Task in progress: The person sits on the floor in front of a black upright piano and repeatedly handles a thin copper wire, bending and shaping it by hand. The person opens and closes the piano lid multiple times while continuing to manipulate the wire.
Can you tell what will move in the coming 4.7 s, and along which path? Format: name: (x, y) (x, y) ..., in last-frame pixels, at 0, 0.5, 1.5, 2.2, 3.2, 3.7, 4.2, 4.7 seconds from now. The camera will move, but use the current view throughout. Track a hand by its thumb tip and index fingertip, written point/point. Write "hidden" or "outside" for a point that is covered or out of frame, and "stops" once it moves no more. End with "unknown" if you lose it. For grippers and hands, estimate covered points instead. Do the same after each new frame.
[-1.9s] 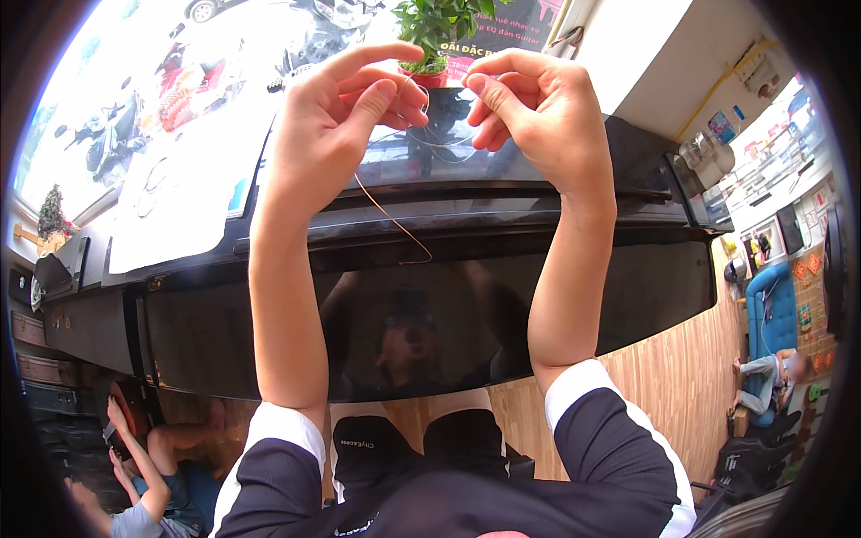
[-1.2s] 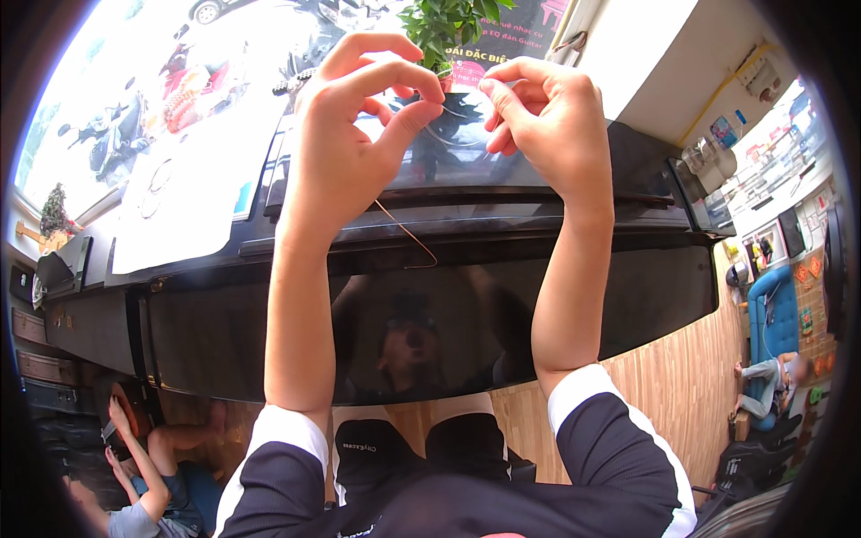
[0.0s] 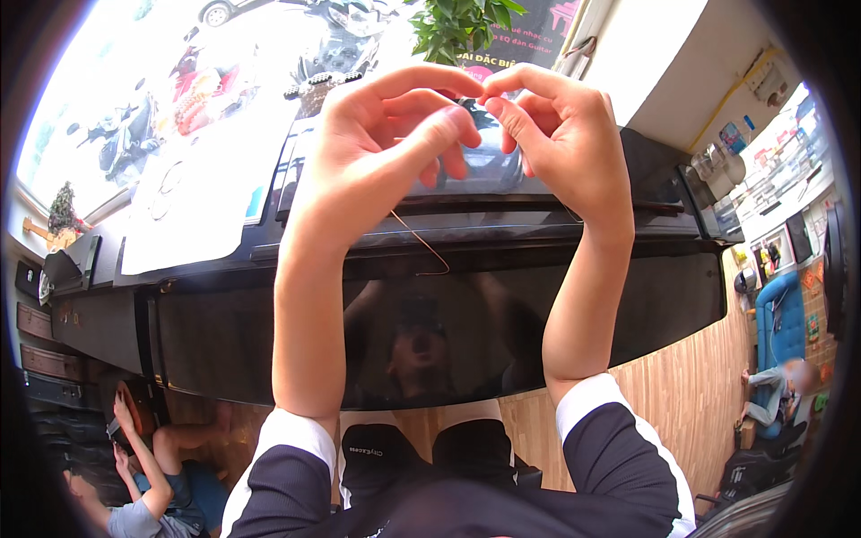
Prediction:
thin silver guitar string: (482, 108) (473, 175) (448, 178) (452, 203) (589, 174) (495, 260) (576, 140) hidden
left hand: (473, 116)/(480, 90) (425, 105)/(436, 95) (445, 122)/(438, 103) (435, 116)/(439, 98) (321, 51)/(367, 59) (493, 91)/(534, 132) (535, 185)/(547, 175) (517, 169)/(524, 171)
right hand: (491, 103)/(484, 105) (493, 107)/(480, 102) (488, 135)/(470, 128) (550, 100)/(538, 102) (598, 127)/(580, 124) (642, 85)/(635, 82) (637, 88)/(628, 88) (599, 82)/(590, 84)

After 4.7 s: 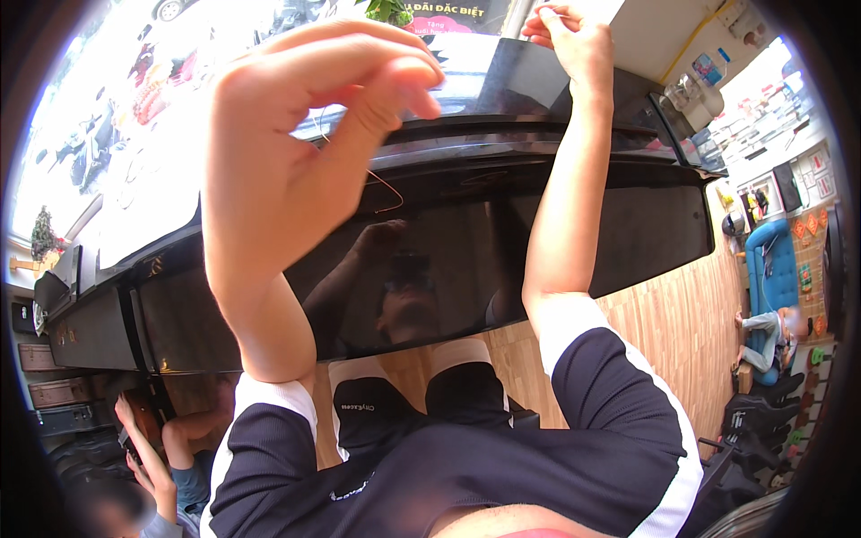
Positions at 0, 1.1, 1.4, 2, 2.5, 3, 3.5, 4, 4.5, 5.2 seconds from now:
thin silver guitar string: hidden (579, 151) (557, 119) (529, 142) (513, 63) hidden hidden hidden hidden hidden
bronze guitar string: hidden (154, 159) (154, 159) (154, 159) (154, 159) hidden hidden hidden hidden (302, 335)
left hand: (418, 59)/(439, 70) (537, 184)/(527, 197) (531, 162)/(520, 188) (526, 199)/(524, 201) (526, 148)/(497, 151) unknown
right hand: (550, 8)/(541, 11) (501, 30)/(494, 25) (534, 66)/(519, 47) (511, 109)/(505, 112) (534, 127)/(533, 119) (494, 244)/(497, 235) (489, 240)/(488, 232) (344, 306)/(345, 304) (345, 310)/(349, 312) (349, 321)/(342, 302)

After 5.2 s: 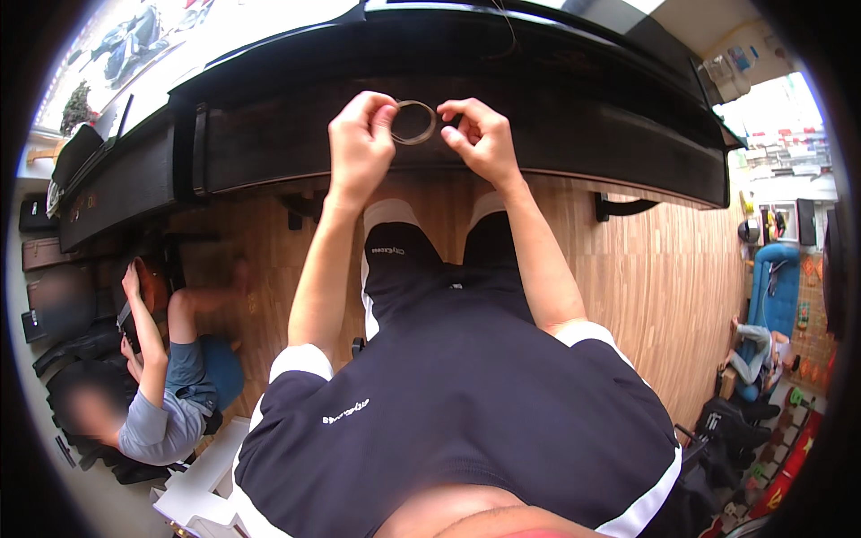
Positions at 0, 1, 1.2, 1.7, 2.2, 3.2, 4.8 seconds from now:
bronze guitar string: (413, 122) (559, 199) (560, 199) (529, 203) (476, 208) (497, 214) (502, 195)
left hand: (388, 103)/(392, 104) (549, 174)/(556, 172) (544, 169)/(550, 169) (510, 180)/(511, 183) (481, 209)/(482, 219) (484, 207)/(496, 200) (441, 191)/(441, 184)
right hand: (447, 132)/(444, 116) (559, 178)/(552, 174) (565, 185)/(559, 181) (532, 184)/(529, 185) (486, 192)/(483, 194) (511, 197)/(512, 201) (518, 186)/(520, 192)

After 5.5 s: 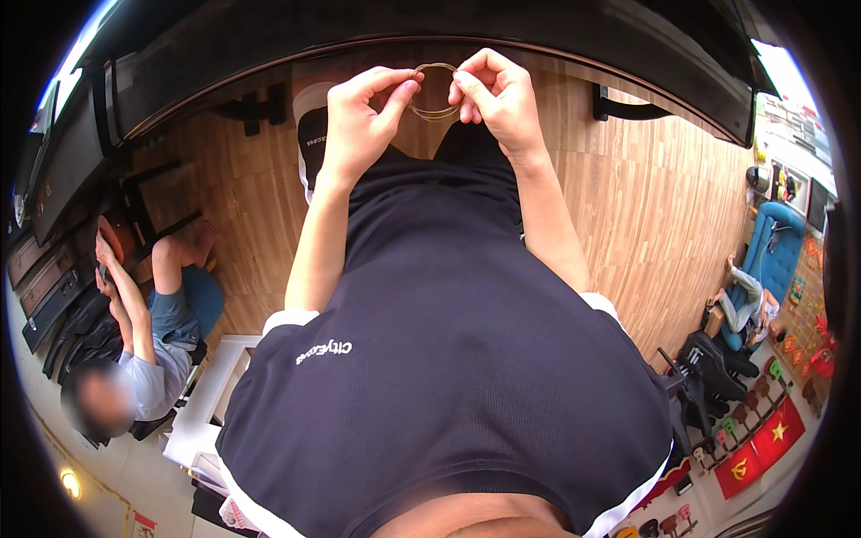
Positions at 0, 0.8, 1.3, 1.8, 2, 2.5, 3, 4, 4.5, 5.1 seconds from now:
bronze guitar string: (435, 90) (407, 91) (423, 109) (410, 103) (400, 101) (362, 155) (422, 143) (462, 113) (539, 158) (689, 136)
left hand: (413, 84)/(417, 72) (387, 73)/(392, 60) (414, 90)/(420, 76) (388, 80)/(394, 67) (376, 81)/(387, 67) (369, 82)/(376, 69) (406, 93)/(410, 80) (407, 151)/(413, 147) (464, 174)/(488, 147) (519, 145)/(527, 144)
right hand: (456, 75)/(456, 79) (446, 107)/(438, 107) (429, 105)/(431, 88) (444, 103)/(434, 108) (466, 98)/(452, 104) (495, 78)/(483, 94) (420, 126)/(409, 121) (563, 162)/(553, 106) (647, 126)/(633, 130) unknown

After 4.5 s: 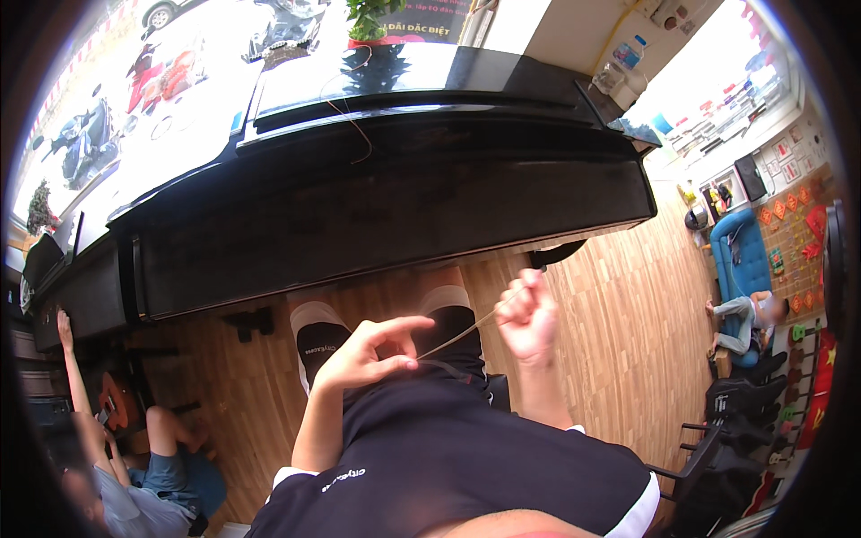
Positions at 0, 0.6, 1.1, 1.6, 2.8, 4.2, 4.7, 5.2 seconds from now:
bronze guitar string: (457, 336) (536, 276) (476, 143) (467, 127) (434, 126) stops
left hand: (418, 362)/(429, 339) (451, 331)/(456, 328) (434, 228)/(436, 221) (426, 203)/(428, 197) (415, 189)/(415, 173) (243, 93)/(236, 89) (235, 100)/(228, 97) (334, 225)/(338, 225)
right hand: (540, 273)/(530, 283) (642, 140)/(638, 184) (503, 6)/(513, 29) (450, 35)/(467, 46) (451, 179)/(449, 179) (389, 214)/(400, 217) (388, 215)/(400, 217) (365, 220)/(362, 196)

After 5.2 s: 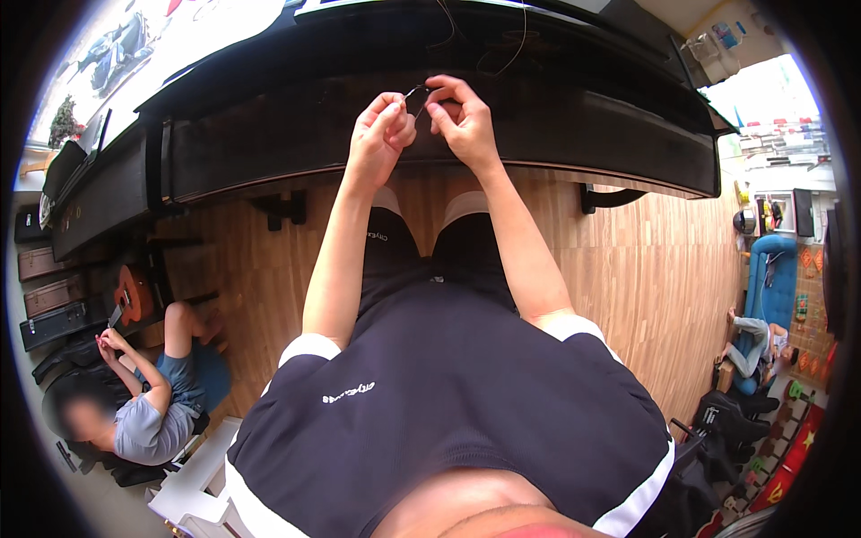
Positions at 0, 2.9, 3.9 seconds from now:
coiled dark steel guitar string: (416, 104) (408, 121) (412, 136)
left hand: (397, 105)/(402, 106) (346, 47)/(351, 36) (403, 111)/(402, 104)
right hand: (432, 108)/(432, 82) (430, 109)/(422, 101) (427, 121)/(415, 122)

